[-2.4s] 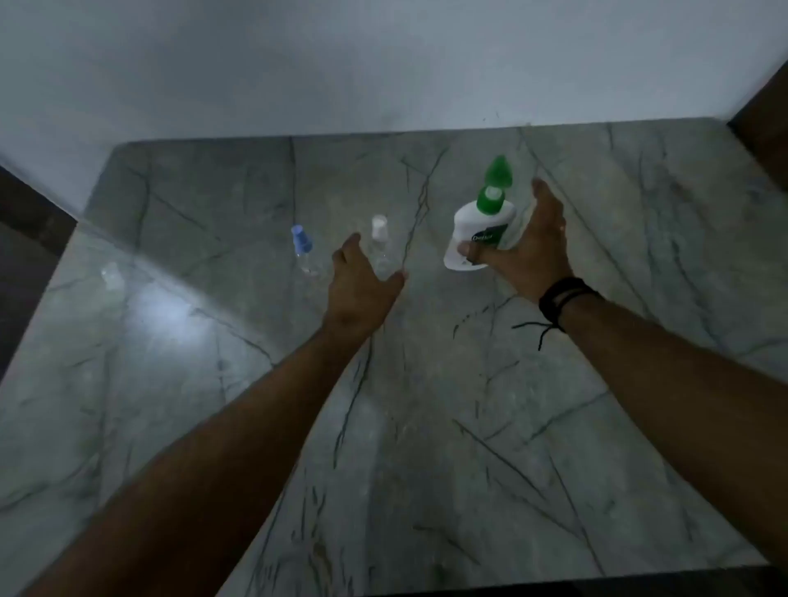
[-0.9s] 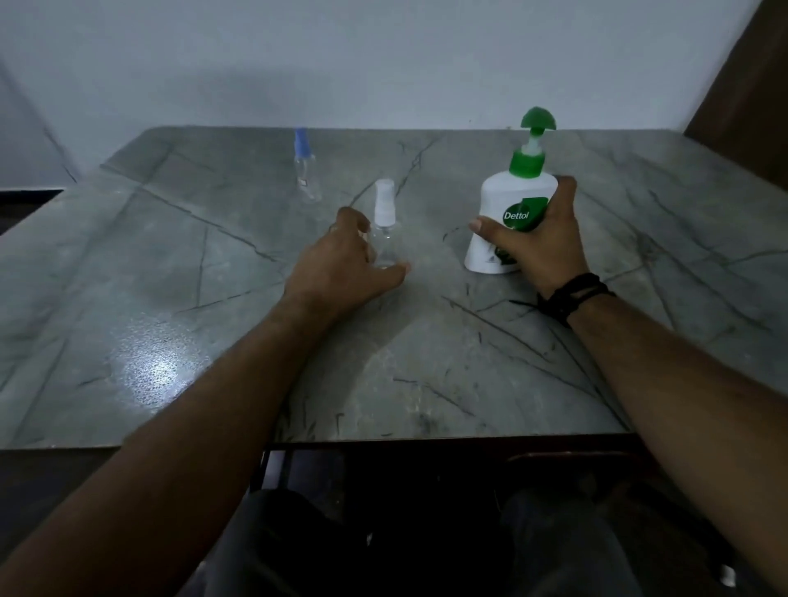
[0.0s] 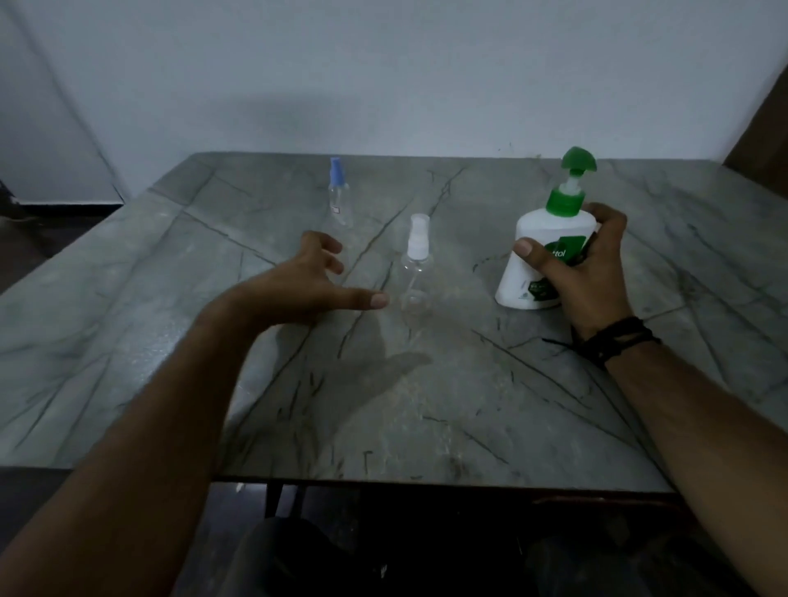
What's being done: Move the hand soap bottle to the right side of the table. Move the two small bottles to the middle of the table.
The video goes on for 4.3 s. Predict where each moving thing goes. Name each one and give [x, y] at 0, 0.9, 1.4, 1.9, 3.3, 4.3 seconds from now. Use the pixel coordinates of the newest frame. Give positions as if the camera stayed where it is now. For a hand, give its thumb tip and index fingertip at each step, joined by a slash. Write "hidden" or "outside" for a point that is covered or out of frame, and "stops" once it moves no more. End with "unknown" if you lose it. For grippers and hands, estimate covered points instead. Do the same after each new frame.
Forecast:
small clear round bottle: [416, 286] [416, 286] [416, 286] [416, 286] [417, 267] [415, 269]
small clear spray bottle with blue cap: [339, 193] [337, 196] [313, 246] [310, 257] stops
left hand: [385, 294]/[343, 245] [353, 213]/[336, 212] [333, 276]/[314, 264] [339, 290]/[304, 252] [416, 235]/[414, 209] [423, 238]/[414, 221]
right hand: [519, 247]/[576, 214] [526, 241]/[577, 205] [556, 223]/[599, 198] [448, 264]/[484, 215] [398, 275]/[419, 254] [395, 276]/[419, 249]

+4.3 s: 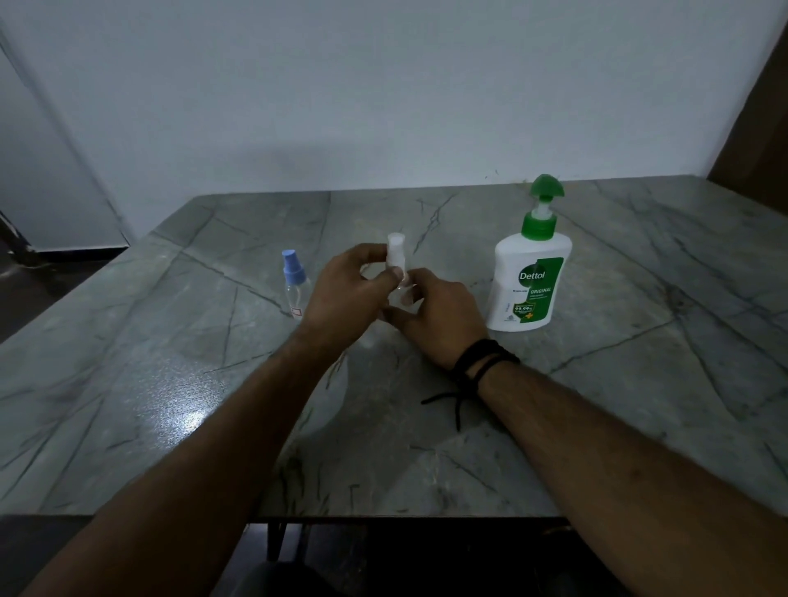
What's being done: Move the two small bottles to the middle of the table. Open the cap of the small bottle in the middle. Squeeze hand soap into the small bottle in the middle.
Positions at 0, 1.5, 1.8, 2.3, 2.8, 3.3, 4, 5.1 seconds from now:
white Dettol soap bottle with green pump: [531, 273] [531, 273] [531, 273] [531, 273] [498, 269] [452, 306] [444, 310] [450, 304]
left hand: [403, 266]/[395, 250] [417, 322]/[370, 275] [411, 313]/[367, 264] [404, 306]/[382, 295] [406, 306]/[383, 292] [414, 309]/[392, 291] [413, 310]/[391, 296] [417, 313]/[393, 280]
right hand: [379, 304]/[403, 276] [380, 280]/[403, 259] [401, 271]/[420, 239] [501, 254]/[595, 144] [480, 280]/[554, 177] [441, 311]/[413, 225] [430, 326]/[388, 235] [439, 311]/[408, 241]

